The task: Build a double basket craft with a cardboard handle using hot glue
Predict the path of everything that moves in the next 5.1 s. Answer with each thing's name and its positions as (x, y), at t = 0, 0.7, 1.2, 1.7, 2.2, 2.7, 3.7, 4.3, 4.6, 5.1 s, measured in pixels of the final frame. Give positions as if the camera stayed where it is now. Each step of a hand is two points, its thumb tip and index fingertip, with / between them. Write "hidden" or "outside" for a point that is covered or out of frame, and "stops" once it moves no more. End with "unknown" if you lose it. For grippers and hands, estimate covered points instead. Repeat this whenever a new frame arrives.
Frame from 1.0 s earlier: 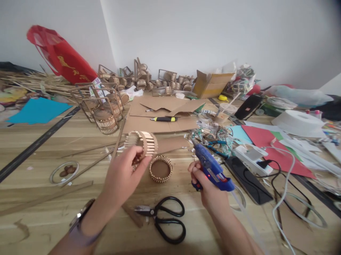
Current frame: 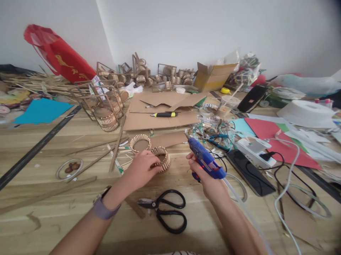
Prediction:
blue hot glue gun: (205, 159) (204, 160) (197, 174) (182, 187) (181, 186) stops
right hand: (189, 159)/(190, 159) (188, 159)/(190, 160) (185, 177)/(191, 179) (178, 189)/(183, 189) (176, 188)/(182, 188) stops

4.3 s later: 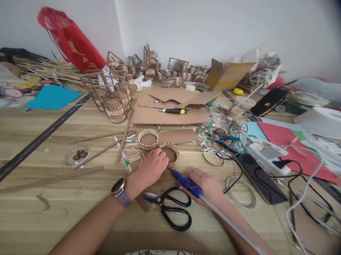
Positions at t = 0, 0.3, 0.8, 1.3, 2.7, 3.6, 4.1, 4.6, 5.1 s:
blue hot glue gun: (187, 183) (188, 183) (187, 183) (189, 185) (189, 184) (191, 184) (204, 175) (205, 177) (206, 177)
left hand: (163, 163)/(163, 166) (163, 163)/(163, 166) (163, 163)/(164, 166) (164, 164)/(163, 166) (163, 163)/(165, 166) (166, 164)/(165, 166) (170, 161)/(172, 161) (171, 162)/(173, 163) (172, 164)/(173, 164)
right hand: (180, 184)/(189, 185) (180, 184)/(189, 185) (180, 184)/(189, 185) (182, 184)/(190, 185) (183, 182)/(191, 185) (184, 183)/(193, 186) (192, 180)/(195, 179) (195, 180)/(197, 184) (196, 179)/(204, 186)

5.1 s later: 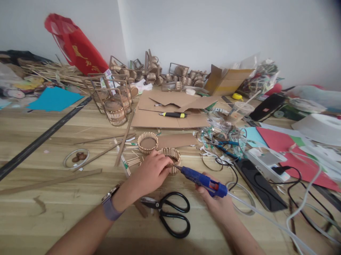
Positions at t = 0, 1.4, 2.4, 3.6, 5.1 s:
left hand: (171, 168)/(173, 169) (171, 169)/(173, 169) (168, 166)/(171, 167) (168, 165)/(170, 166) (164, 162)/(167, 163)

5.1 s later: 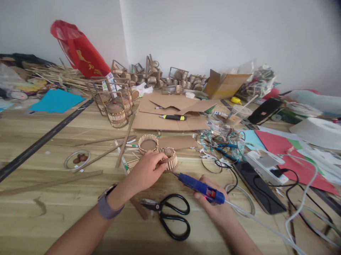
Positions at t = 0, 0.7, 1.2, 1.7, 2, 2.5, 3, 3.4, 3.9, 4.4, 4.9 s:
small round stick basket: (168, 159) (168, 159) (168, 159) (168, 159) (167, 159) (170, 161) (145, 176) stops
blue hot glue gun: (201, 188) (201, 188) (201, 188) (201, 189) (200, 190) (215, 168) (197, 149) (196, 150) (191, 150) (188, 151) (188, 155)
long cardboard strip: (125, 140) (125, 140) (125, 140) (125, 140) (125, 140) (125, 140) (125, 140) (124, 136) (127, 135) (122, 140) (156, 137)
left hand: (165, 164)/(168, 165) (165, 164)/(167, 166) (165, 163)/(168, 165) (165, 164)/(167, 166) (165, 164)/(168, 166) (166, 168)/(169, 169) (145, 175)/(149, 173) (121, 161)/(124, 160) (121, 159)/(121, 158) (122, 171)/(121, 164) (156, 195)/(156, 181)
right hand: (192, 191)/(202, 198) (192, 190)/(203, 198) (191, 190)/(203, 198) (191, 189)/(203, 198) (190, 190)/(202, 198) (204, 171)/(206, 175) (194, 166)/(193, 156) (193, 160)/(193, 159) (190, 160)/(190, 159) (191, 160)/(189, 159) (174, 173)/(174, 176)

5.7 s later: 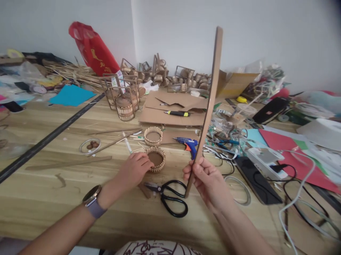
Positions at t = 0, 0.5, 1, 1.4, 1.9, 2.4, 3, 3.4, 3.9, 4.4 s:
small round stick basket: (156, 159) (170, 157) (169, 157) (169, 155) (169, 154) (169, 152) (168, 153) (169, 153) (171, 154) (170, 151)
blue hot glue gun: (190, 145) (190, 145) (190, 145) (190, 145) (190, 145) (190, 145) (190, 145) (192, 145) (192, 141) (204, 144)
long cardboard strip: (209, 112) (232, 106) (238, 132) (233, 118) (234, 113) (228, 91) (214, 84) (166, 96) (103, 112) (107, 150)
left hand: (149, 166)/(152, 168) (166, 166)/(167, 167) (166, 170)/(168, 168) (168, 174)/(167, 169) (172, 173)/(168, 168) (172, 171)/(168, 169) (170, 171)/(170, 168) unknown
right hand: (192, 164)/(191, 167) (198, 161)/(194, 160) (182, 167)/(176, 168) (176, 165)/(171, 167) (175, 164)/(170, 166) (174, 163)/(170, 164) (174, 163)/(170, 166) (196, 147)/(194, 151) (193, 149)/(195, 150) (200, 151)/(201, 155)

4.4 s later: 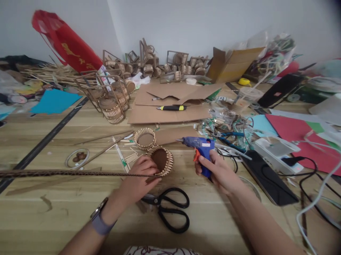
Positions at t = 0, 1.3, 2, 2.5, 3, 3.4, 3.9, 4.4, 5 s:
small round stick basket: (161, 161) (156, 158) (156, 158) (157, 158) (155, 156) stops
blue hot glue gun: (201, 147) (192, 171) (187, 175) (187, 176) (186, 178) (186, 179) stops
long cardboard strip: (80, 174) (77, 199) (75, 195) (73, 194) (75, 205) (75, 205) (72, 193) (72, 196) (73, 200)
left hand: (159, 176)/(159, 176) (157, 173)/(157, 172) (159, 175)/(157, 173) (159, 175)/(157, 173) (156, 172)/(157, 172) (155, 171)/(156, 171) stops
right hand: (198, 156)/(200, 158) (186, 181)/(188, 174) (182, 184)/(185, 189) (180, 185)/(183, 191) (180, 185)/(183, 188) (179, 185)/(182, 187) (179, 187)/(181, 186) (179, 188)/(181, 186) (179, 187)/(183, 189)

